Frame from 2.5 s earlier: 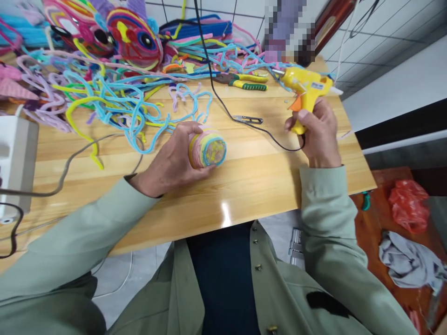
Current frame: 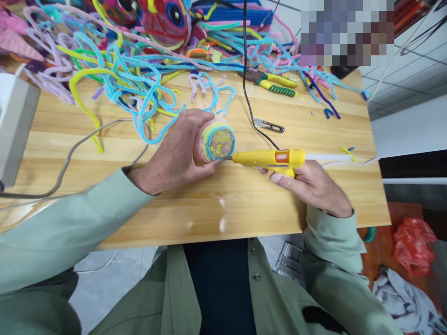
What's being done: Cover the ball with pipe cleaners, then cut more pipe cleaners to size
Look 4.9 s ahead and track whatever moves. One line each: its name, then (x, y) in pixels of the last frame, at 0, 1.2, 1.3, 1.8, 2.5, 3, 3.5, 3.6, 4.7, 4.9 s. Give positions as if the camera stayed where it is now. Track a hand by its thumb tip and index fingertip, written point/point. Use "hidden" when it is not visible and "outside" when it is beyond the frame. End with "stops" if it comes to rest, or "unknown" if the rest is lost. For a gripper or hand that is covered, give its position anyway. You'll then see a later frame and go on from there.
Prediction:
yellow hot glue gun: (274, 160) (275, 161) (275, 161) (275, 161) (275, 160) (275, 160) (275, 160) (278, 159) (274, 159) (315, 129)
right hand: (268, 178)/(260, 174) (267, 179)/(259, 170) (267, 179)/(260, 172) (268, 179)/(260, 169) (268, 178)/(259, 168) (268, 179)/(259, 170) (267, 178)/(259, 170) (268, 178)/(261, 169) (267, 179)/(261, 172) (301, 149)/(291, 151)

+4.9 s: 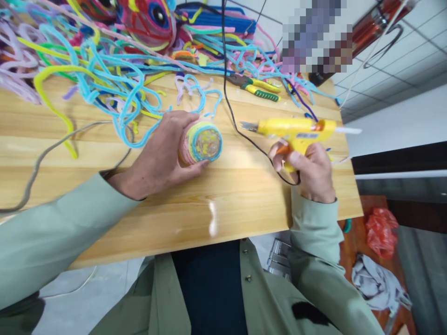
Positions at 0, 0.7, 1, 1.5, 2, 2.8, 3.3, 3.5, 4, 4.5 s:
ball wrapped in pipe cleaners: (202, 143) (208, 151) (206, 149) (208, 152) (208, 153) (204, 147) stops
yellow hot glue gun: (297, 133) (286, 128) stops
small black thread snips: (256, 129) (256, 129) (256, 129) (256, 129) (254, 126) (233, 165) stops
left hand: (207, 162)/(204, 118) (210, 167)/(206, 125) (211, 166)/(205, 125) (209, 167)/(211, 124) (210, 167)/(212, 127) (209, 163)/(203, 121) stops
right hand: (285, 152)/(277, 153) (287, 139)/(293, 130) (221, 167)/(226, 133) (243, 152)/(241, 136) (252, 128)/(255, 129) (233, 173)/(230, 167) stops

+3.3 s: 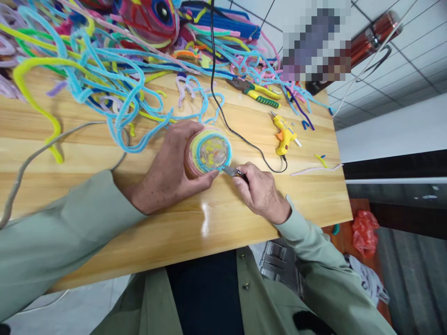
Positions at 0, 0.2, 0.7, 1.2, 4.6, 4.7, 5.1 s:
small black thread snips: (233, 172) (233, 172) (233, 173) (234, 173) (226, 183) stops
right hand: (235, 179)/(231, 175) (234, 179)/(231, 176) (233, 180)/(231, 176) (235, 180)/(233, 176) (231, 157)/(229, 137) (244, 157)/(237, 136) (228, 180)/(231, 144)

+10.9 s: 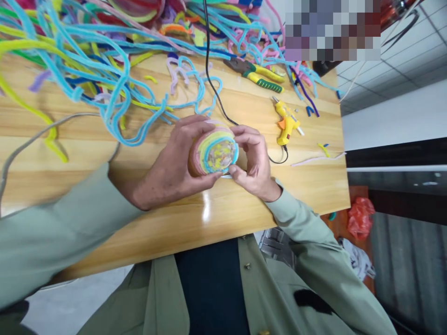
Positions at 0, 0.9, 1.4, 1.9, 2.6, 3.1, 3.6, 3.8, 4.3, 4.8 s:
small black thread snips: (226, 177) (226, 177) (226, 177) (226, 177) (226, 177) (226, 177) (226, 177) (226, 177) (226, 177) (248, 179)
left hand: (222, 175)/(222, 129) (222, 172)/(223, 129) (220, 171)/(224, 129) (223, 173)/(219, 127) (225, 173)/(220, 128) (219, 171)/(216, 121) (217, 170)/(222, 121) (217, 171)/(223, 118) (214, 169)/(213, 117) (212, 164)/(212, 122)
right hand: (225, 175)/(234, 142) (227, 172)/(234, 143) (224, 175)/(232, 140) (226, 174)/(232, 141) (224, 170)/(231, 140) (225, 169)/(233, 135) (223, 165)/(234, 134) (220, 166)/(233, 135) (243, 179)/(244, 163) (254, 183)/(249, 177)

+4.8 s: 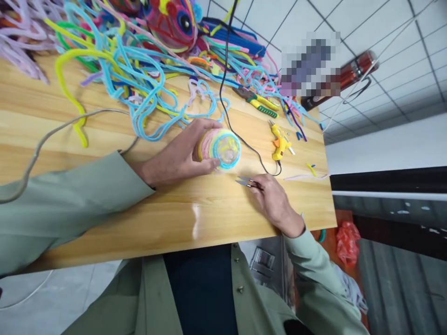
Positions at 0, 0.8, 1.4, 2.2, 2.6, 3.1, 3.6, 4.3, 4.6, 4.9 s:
ball wrapped in pipe cleaners: (220, 149) (224, 152) (226, 155) (227, 156) stops
small black thread snips: (248, 183) (243, 164) (245, 163) (242, 165) (242, 165) (244, 165) (242, 166) stops
left hand: (219, 164)/(223, 129) (224, 160)/(234, 135) (232, 156)/(236, 140) (234, 156)/(237, 141) (238, 153)/(238, 141) (239, 153)/(240, 143) stops
right hand: (252, 188)/(248, 182) (246, 171)/(243, 165) (248, 169)/(247, 166) (243, 170)/(243, 165) (244, 171)/(241, 166) stops

